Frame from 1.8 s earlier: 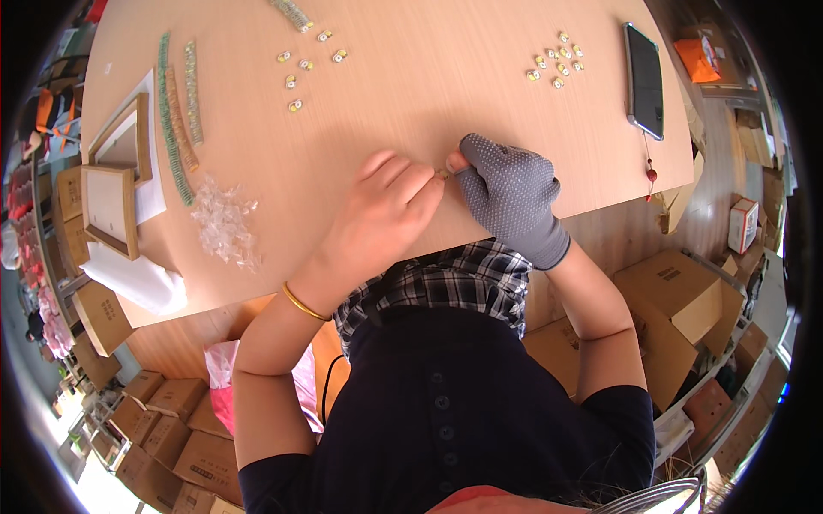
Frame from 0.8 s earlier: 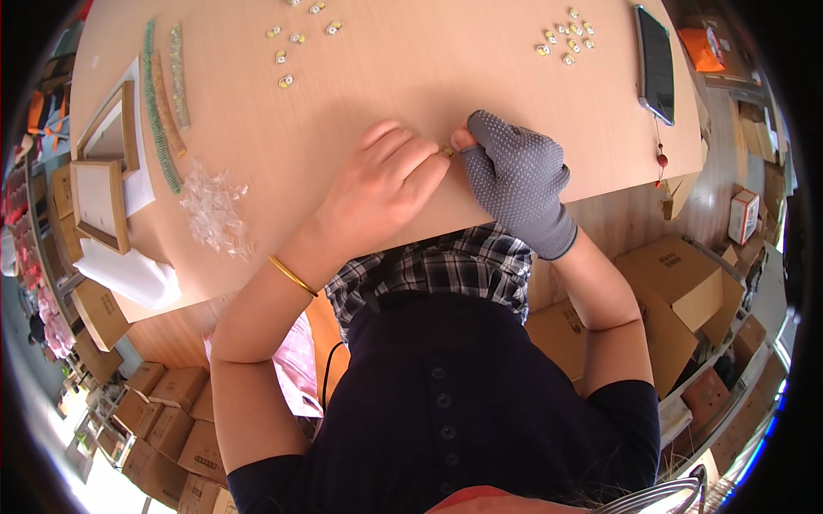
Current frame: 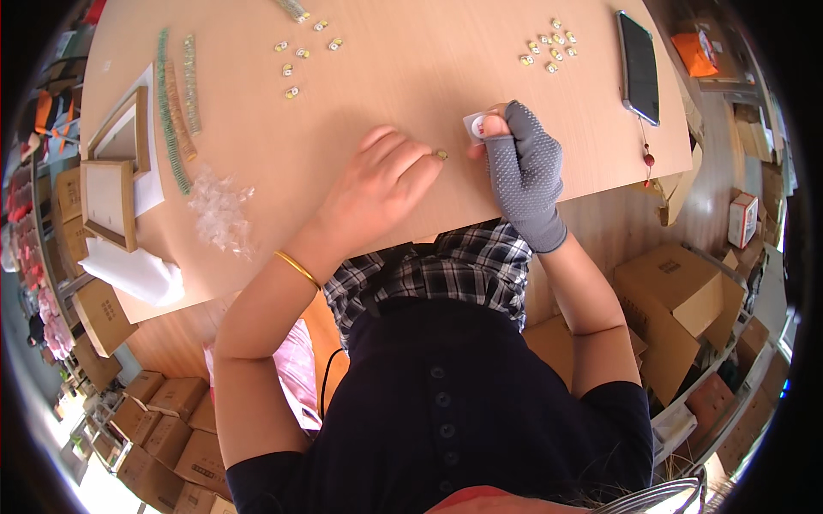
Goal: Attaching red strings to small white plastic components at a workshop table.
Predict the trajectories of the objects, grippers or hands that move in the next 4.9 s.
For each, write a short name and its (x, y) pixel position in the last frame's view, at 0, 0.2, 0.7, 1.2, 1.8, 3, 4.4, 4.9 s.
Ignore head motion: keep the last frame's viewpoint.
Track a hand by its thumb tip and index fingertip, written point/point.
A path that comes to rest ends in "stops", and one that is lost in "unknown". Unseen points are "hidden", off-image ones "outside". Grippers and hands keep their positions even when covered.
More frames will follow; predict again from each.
white round disc on a clear square backing: (477, 126) (446, 149) (523, 64) hidden hidden (462, 124) hidden hidden
small white and gold component: (334, 44) (334, 44) (332, 43) (433, 149) (433, 153) (435, 152) hidden hidden
small white and gold component: (292, 93) (292, 93) (292, 93) (292, 93) (292, 93) (292, 93) (424, 156) (425, 153)
left hand: (428, 171)/(431, 166) (425, 166)/(427, 164) (325, 50)/(322, 37) (426, 163)/(418, 147) (429, 171)/(430, 165) (429, 172)/(432, 165) (416, 162)/(413, 148) (421, 169)/(421, 163)
right hand: (476, 127)/(478, 129) (454, 143)/(460, 146) (529, 66)/(535, 58) (449, 139)/(458, 132) (444, 145)/(455, 139) (470, 119)/(474, 125) (437, 132)/(448, 129) (439, 145)/(448, 140)

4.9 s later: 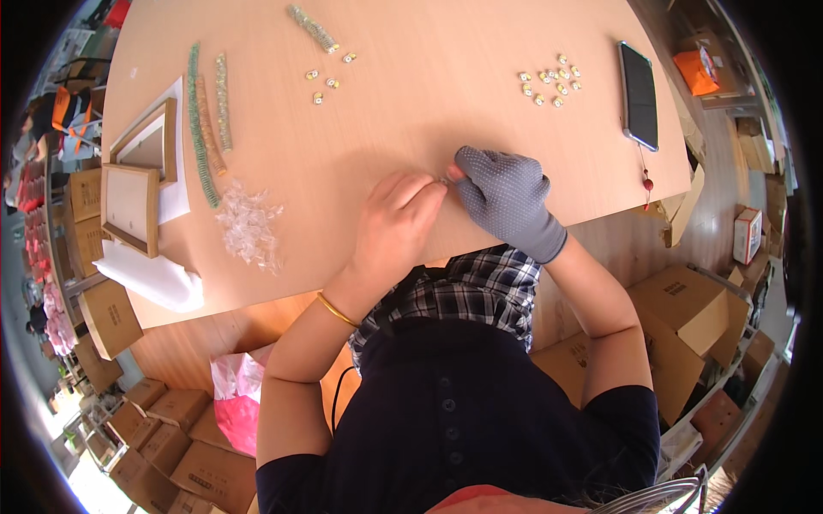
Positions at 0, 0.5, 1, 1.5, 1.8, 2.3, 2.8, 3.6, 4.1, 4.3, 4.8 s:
small white and gold component: (444, 181) (443, 179) (443, 179) (445, 180) (445, 180) (445, 181) (444, 179) (443, 180) (474, 200) hidden hidden
left hand: (438, 195)/(439, 190) (438, 195)/(439, 189) (438, 196)/(441, 190) (437, 198)/(441, 189) (436, 200)/(441, 189) (436, 199)/(442, 190) (437, 197)/(440, 188) (438, 186)/(434, 173) (471, 206)/(465, 184) (469, 216)/(467, 195) (430, 228)/(425, 219)
right hand: (455, 174)/(463, 169) (451, 167)/(468, 170) (453, 167)/(467, 168) (450, 165)/(467, 169) (450, 172)/(464, 171) (451, 169)/(466, 172) (451, 162)/(466, 165) (478, 130)/(473, 107) (490, 181)/(472, 182) (491, 194)/(477, 189) (450, 214)/(453, 205)

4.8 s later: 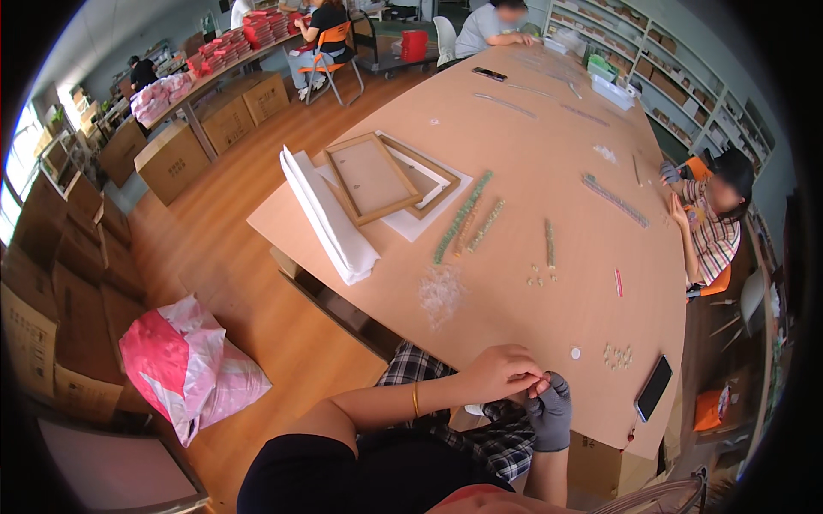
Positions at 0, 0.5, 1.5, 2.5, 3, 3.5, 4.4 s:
left hand: (532, 381)/(535, 375) (519, 355)/(522, 352) (476, 342)/(477, 334) (468, 335)/(473, 327) (449, 312)/(454, 306) (485, 339)/(488, 339) (522, 370)/(528, 363)
right hand: (538, 385)/(541, 383) (527, 362)/(527, 365) (521, 202)/(522, 206) (506, 205)/(507, 203) (536, 364)/(538, 357) (607, 377)/(613, 369) (531, 371)/(527, 359)

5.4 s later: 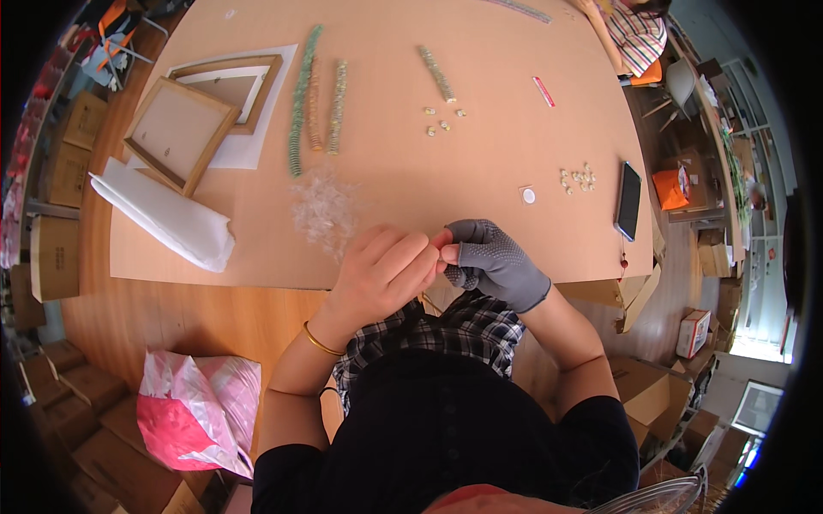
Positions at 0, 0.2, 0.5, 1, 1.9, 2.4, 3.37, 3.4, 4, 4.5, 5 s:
small white and gold component: (438, 254) (429, 250) (426, 213) (367, 50) hidden hidden hidden hidden hidden hidden hidden
small white and gold component: hidden hidden hidden hidden hidden hidden (472, 251) (472, 250) (495, 211) (475, 225) (477, 218)
left hand: (427, 255)/(428, 255) (416, 255)/(417, 254) (393, 251)/(393, 247) (382, 250)/(381, 241) (339, 226)/(344, 219) (363, 228)/(366, 221) (461, 255)/(465, 248) (460, 254)/(465, 247) (386, 238)/(383, 231) (388, 224)/(388, 214) (473, 225)/(473, 212)
right hand: (446, 248)/(430, 248) (438, 244)/(423, 246) (431, 208)/(419, 208) (363, 49)/(369, 48) (572, 180)/(569, 169) (585, 190)/(586, 182) (476, 249)/(468, 248) (476, 249)/(468, 248) (497, 208)/(495, 202) (481, 227)/(479, 219) (487, 221)/(481, 218)

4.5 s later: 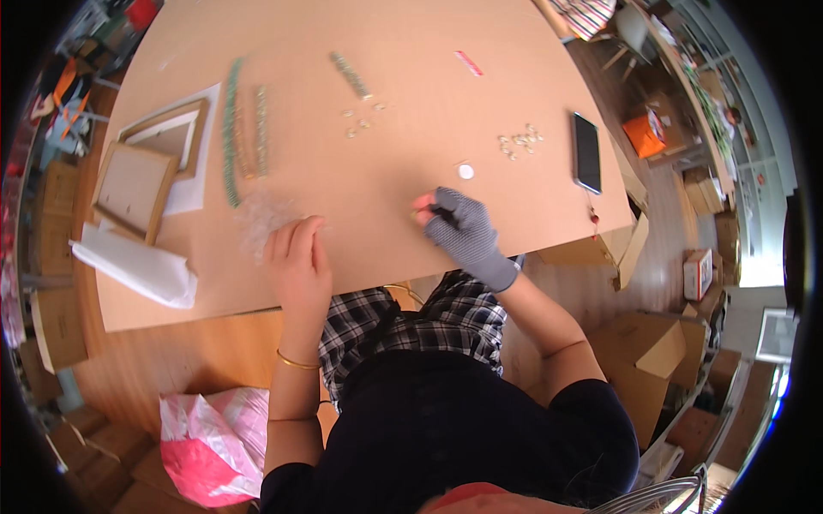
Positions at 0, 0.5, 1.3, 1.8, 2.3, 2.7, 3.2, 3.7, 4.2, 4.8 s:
small white and gold component: hidden hidden hidden hidden (444, 227) (435, 259) (408, 256) (384, 241) (403, 228) (408, 253)
left hand: (328, 233)/(324, 223) (411, 215)/(409, 202) (243, 248)/(245, 242) (341, 236)/(347, 229) (422, 234)/(427, 220) (424, 258)/(433, 249) (396, 261)/(396, 255) (352, 254)/(353, 254) (273, 223)/(267, 214) (399, 251)/(408, 208)
right hand: (421, 215)/(418, 208) (424, 208)/(418, 206) (307, 204)/(295, 202) (515, 153)/(519, 144) (449, 234)/(446, 226) (441, 255)/(429, 255) (414, 256)/(407, 256) (399, 226)/(391, 229) (408, 228)/(400, 221) (413, 262)/(416, 248)

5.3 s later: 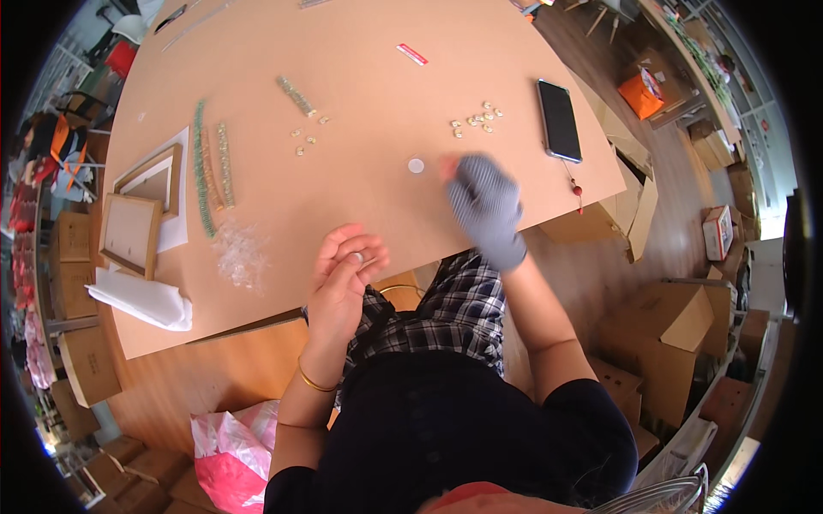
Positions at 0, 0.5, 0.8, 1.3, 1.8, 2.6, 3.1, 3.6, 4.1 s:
small white and gold component: (359, 257) (360, 246) (360, 239) (335, 249) hidden hidden hidden hidden hidden
small white and gold component: hidden hidden (451, 146) (375, 226) (347, 247) (340, 240) (355, 243) (375, 247) (355, 242)
left hand: (354, 249)/(360, 224) (374, 247)/(379, 245) (381, 228)/(384, 222) (371, 231)/(368, 216) (335, 248)/(332, 243) (248, 246)/(246, 235) (336, 226)/(366, 210) (392, 242)/(400, 231) (383, 232)/(382, 221)
right hand: (448, 174)/(450, 160) (460, 145)/(464, 142) (458, 153)/(460, 148) (379, 227)/(375, 222) (352, 241)/(344, 235) (347, 241)/(339, 228) (361, 252)/(356, 232) (481, 131)/(488, 128) (390, 226)/(385, 219)

